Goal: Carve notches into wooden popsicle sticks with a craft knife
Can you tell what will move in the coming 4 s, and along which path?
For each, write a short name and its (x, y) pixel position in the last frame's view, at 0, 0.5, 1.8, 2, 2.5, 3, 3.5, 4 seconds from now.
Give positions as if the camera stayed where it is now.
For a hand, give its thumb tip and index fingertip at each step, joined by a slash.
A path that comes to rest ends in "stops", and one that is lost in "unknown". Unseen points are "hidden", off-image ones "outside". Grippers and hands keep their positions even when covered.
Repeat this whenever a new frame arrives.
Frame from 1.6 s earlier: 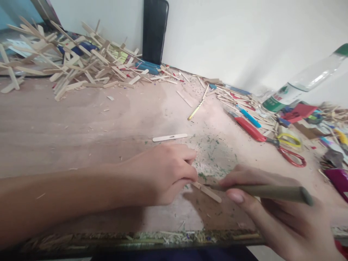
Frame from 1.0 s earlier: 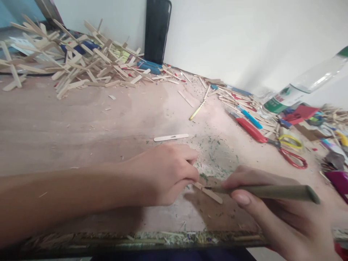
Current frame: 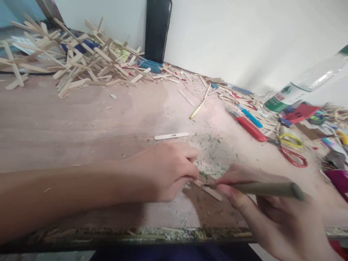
olive-handled craft knife: (249, 188) (244, 175) (245, 172) (253, 185) (259, 210) (257, 192) (256, 194) (287, 218)
right hand: (220, 181)/(221, 200) (222, 172)/(229, 193) (225, 167)/(236, 200) (224, 183)/(226, 197) (231, 206)/(223, 205) (231, 191)/(225, 194) (233, 194)/(227, 210) (253, 216)/(244, 210)

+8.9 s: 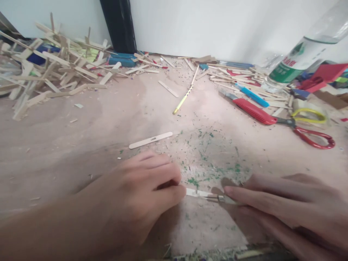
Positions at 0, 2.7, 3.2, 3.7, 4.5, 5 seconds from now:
olive-handled craft knife: (256, 207) (253, 216) (252, 214) (250, 213) (248, 219) (247, 216)
left hand: (171, 189)/(184, 201) (175, 196)/(180, 210) (170, 197)/(175, 211) (178, 197)/(180, 207) (170, 193)/(182, 208) (167, 194)/(180, 210)
right hand: (258, 208)/(225, 196) (252, 223)/(213, 197) unknown

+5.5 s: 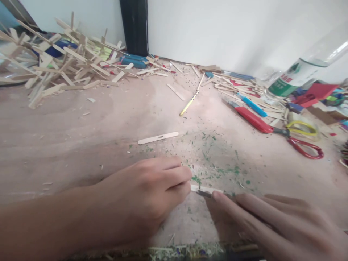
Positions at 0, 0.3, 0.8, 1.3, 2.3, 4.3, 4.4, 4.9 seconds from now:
olive-handled craft knife: (245, 208) (244, 208) (244, 205) (245, 190) (244, 204) hidden (241, 202) (241, 200)
left hand: (173, 187)/(185, 203) (172, 186)/(183, 204) (173, 187)/(185, 202) (176, 183)/(182, 200) (174, 183)/(178, 202) (170, 182)/(182, 200) stops
right hand: (252, 216)/(211, 195) (240, 212)/(205, 188) (245, 215)/(212, 198) (245, 204)/(213, 190) (237, 211)/(207, 196) unknown

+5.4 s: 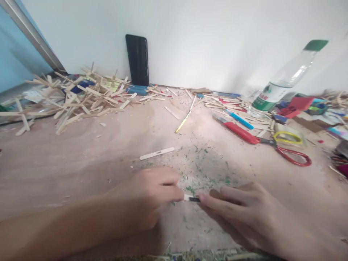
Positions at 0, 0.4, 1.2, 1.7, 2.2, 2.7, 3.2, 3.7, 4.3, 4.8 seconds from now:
olive-handled craft knife: (224, 206) (226, 207) (228, 205) (231, 206) (229, 207) (227, 207) (230, 207) (225, 204) (238, 194) (237, 198)
notched wooden popsicle stick: (190, 198) (191, 198) (192, 199) (192, 200) (191, 200) (190, 200) (192, 199) (190, 200) (197, 193) (193, 197)
left hand: (169, 191)/(177, 206) (174, 188)/(181, 205) (183, 195)/(184, 205) (185, 198)/(184, 208) (182, 196)/(182, 208) (183, 196)/(182, 208) (183, 196)/(182, 207) (184, 195)/(183, 206) (183, 194)/(186, 198) (180, 185)/(193, 187)
right hand: (214, 208)/(197, 202) (210, 208)/(198, 205) (212, 205)/(203, 207) (213, 206)/(205, 210) (210, 206)/(202, 204) (210, 209)/(197, 197) (209, 204)/(200, 204) (206, 206)/(197, 202) (226, 192)/(211, 187) (233, 200)/(216, 193)

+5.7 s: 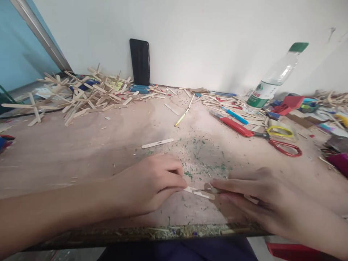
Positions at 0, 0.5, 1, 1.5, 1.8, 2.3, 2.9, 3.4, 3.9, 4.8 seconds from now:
left hand: (183, 181)/(183, 195) (179, 179)/(181, 197) (179, 181)/(179, 198) (175, 180)/(180, 197) (175, 180)/(178, 198) (182, 187)/(187, 199) (170, 193)/(181, 194) (171, 194)/(182, 194) (171, 196)/(180, 201) (173, 196)/(175, 202)
right hand: (220, 191)/(204, 190) (214, 194)/(206, 203) (212, 185)/(222, 203) (213, 183)/(226, 206) (213, 184)/(226, 206) (214, 187)/(218, 203) (216, 195)/(211, 199) (218, 194)/(211, 197) (215, 199)/(206, 197) (212, 193)/(210, 205)

